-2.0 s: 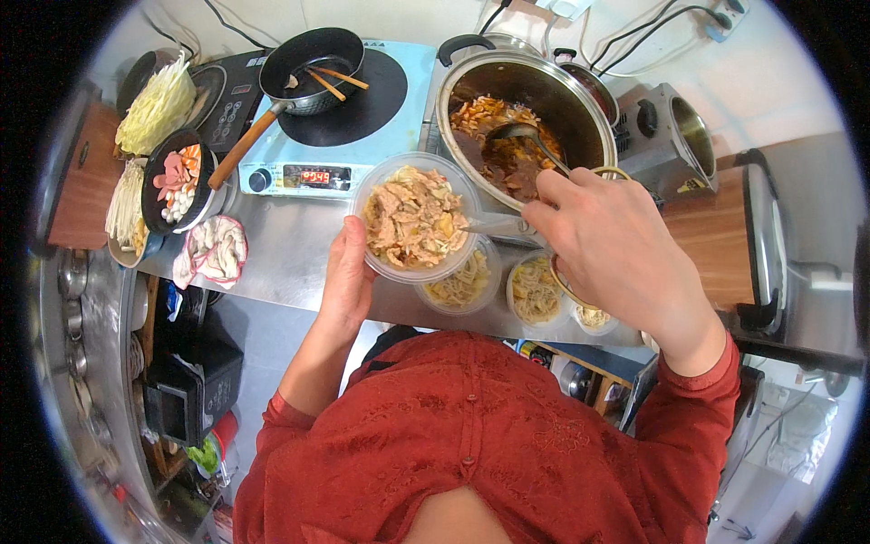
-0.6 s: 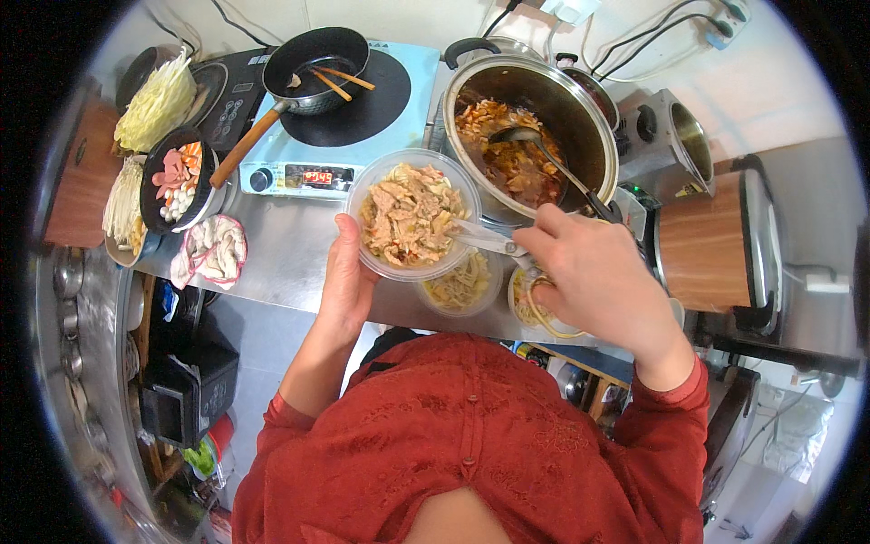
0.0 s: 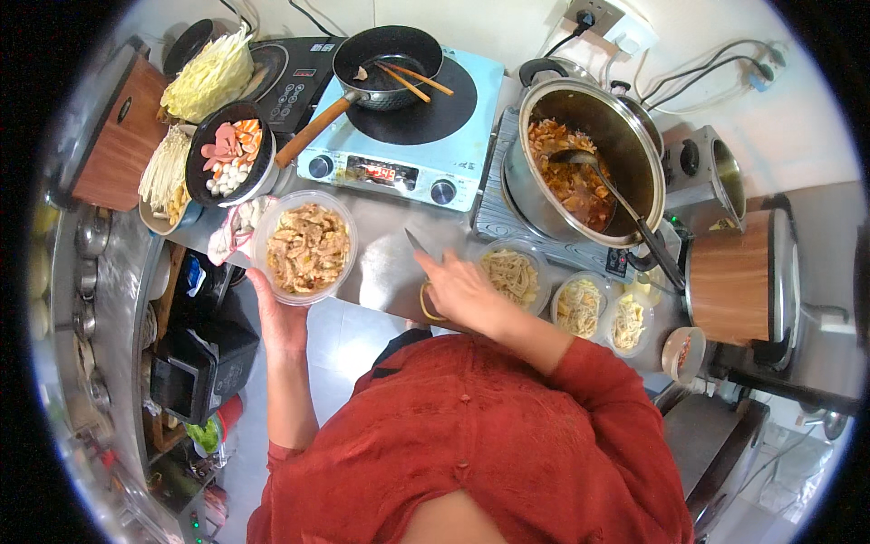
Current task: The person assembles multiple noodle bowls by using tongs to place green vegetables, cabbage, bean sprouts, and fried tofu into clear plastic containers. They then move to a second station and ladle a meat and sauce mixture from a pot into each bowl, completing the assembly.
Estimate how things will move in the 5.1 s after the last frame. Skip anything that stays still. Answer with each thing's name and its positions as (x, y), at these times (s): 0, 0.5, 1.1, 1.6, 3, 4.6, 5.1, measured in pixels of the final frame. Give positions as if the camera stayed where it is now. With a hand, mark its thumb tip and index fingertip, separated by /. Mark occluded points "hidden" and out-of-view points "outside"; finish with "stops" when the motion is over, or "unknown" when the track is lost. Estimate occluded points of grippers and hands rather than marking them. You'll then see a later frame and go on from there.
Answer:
clear plastic bowl of noodles topped with meat: (306, 248) (403, 226) (458, 216) (454, 203) (451, 197) hidden (438, 200)
gold-handled kitchen scissors: (424, 264) (442, 279) stops
black ladle with metal shaft: (625, 205) (623, 199) (649, 200) (645, 202) (595, 187) (645, 194) (644, 198)
left hand: (243, 269)/(273, 243) (336, 228)/(370, 214) (400, 206)/(431, 197) (394, 195)/(422, 187) (385, 195)/(420, 182) unknown
right hand: (432, 285)/(422, 253) (645, 239)/(651, 204) (655, 227)/(645, 230) (666, 227)/(656, 239) (688, 258)/(655, 237) (657, 226)/(649, 211) (662, 223)/(648, 211)

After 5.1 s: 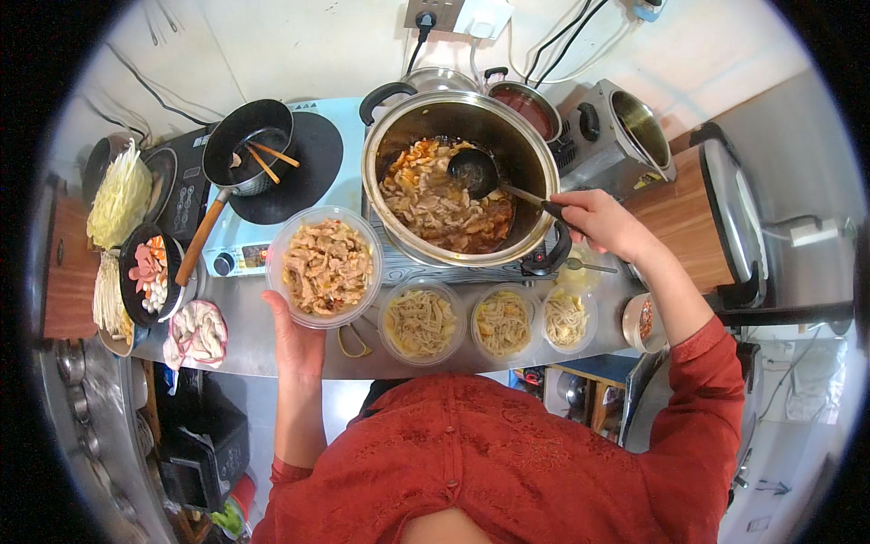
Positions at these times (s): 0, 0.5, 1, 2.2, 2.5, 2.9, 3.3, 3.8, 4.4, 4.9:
clear plastic bowl of noodles topped with meat: (325, 267) (322, 269) hidden (328, 272) (332, 270) (344, 267) (338, 278) (334, 269) stops
black ladle with metal shaft: (523, 196) (518, 192) (521, 184) (523, 190) (523, 198) (490, 225) (432, 264) (439, 238) (523, 193) (520, 193)
right hand: (564, 210)/(548, 200) (564, 212)/(550, 202) (565, 200)/(548, 192) (561, 196)/(545, 198) (570, 203)/(550, 208) (591, 244)/(551, 237) (537, 293)/(501, 270) (542, 295)/(512, 257) (591, 259)/(578, 219) (561, 219)/(550, 205)

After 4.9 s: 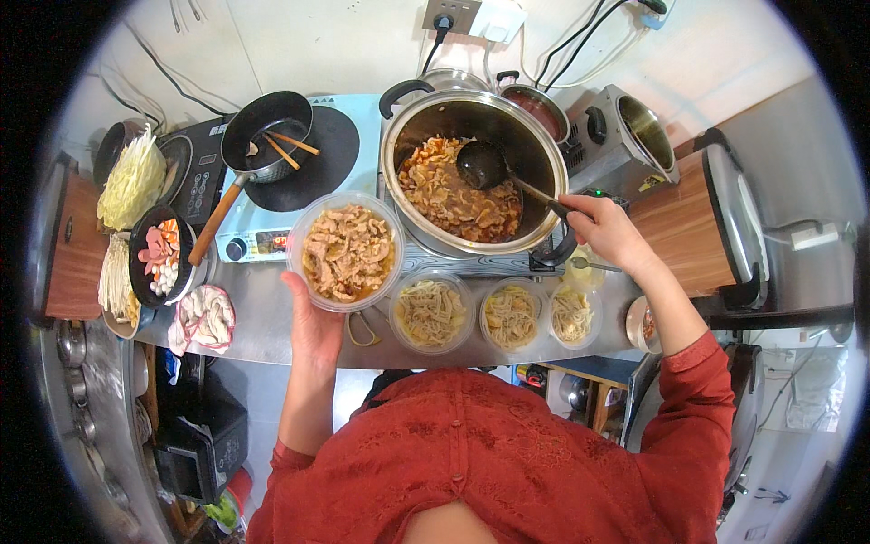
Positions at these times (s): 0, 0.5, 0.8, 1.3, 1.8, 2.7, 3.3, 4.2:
black ladle with metal shaft: (530, 189) (533, 192) (531, 196) (451, 253) (441, 237) (463, 272) (588, 129) (565, 134)
left hand: (278, 272)/(313, 240) (277, 275)/(316, 242) (283, 276)/(323, 244) (291, 269)/(333, 243) (287, 273)/(331, 247) (287, 266)/(328, 234) (272, 272)/(311, 236) unknown
right hand: (569, 215)/(558, 202) (571, 201)/(555, 197) (587, 208)/(564, 204) (557, 276)/(525, 259) (549, 268)/(513, 246) (566, 339)/(541, 292) (608, 161)/(604, 150) (574, 150)/(574, 143)

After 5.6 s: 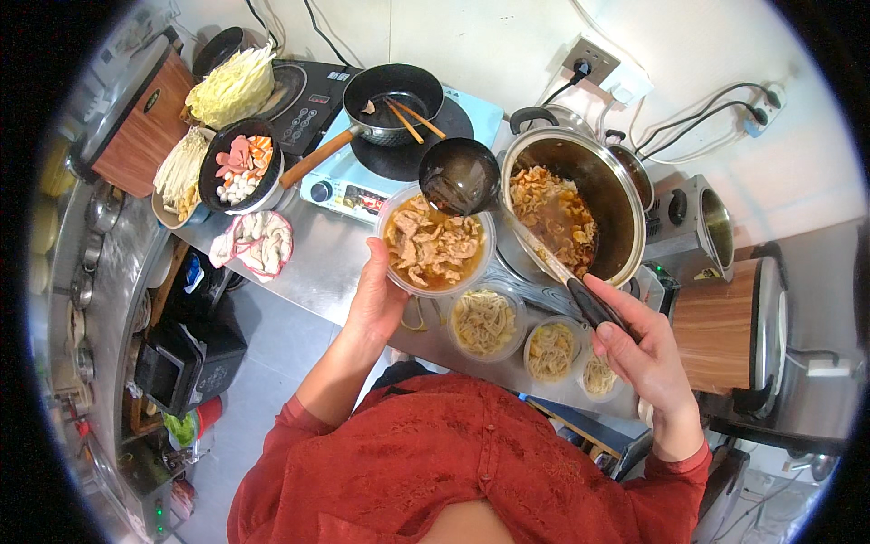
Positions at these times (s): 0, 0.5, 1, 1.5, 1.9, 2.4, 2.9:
clear plastic bowl of noodles topped with meat: (435, 241) (436, 236) (447, 236) (441, 290) (499, 351) (533, 363) (542, 362)
black ladle with metal shaft: (536, 246) (545, 268) (608, 240) (602, 252) stops
left hand: (364, 236)/(407, 222) (373, 225)/(412, 217) (376, 228)/(418, 218) (376, 271)/(419, 269) (452, 317)/(488, 327) (501, 341)/(511, 336) (512, 347)/(523, 333)
right hand: (600, 331)/(589, 277) (616, 351)/(601, 307) (629, 301)/(639, 260) (669, 311)/(678, 297) (648, 343)/(644, 343) (632, 338)/(632, 335) (635, 339)/(633, 336)

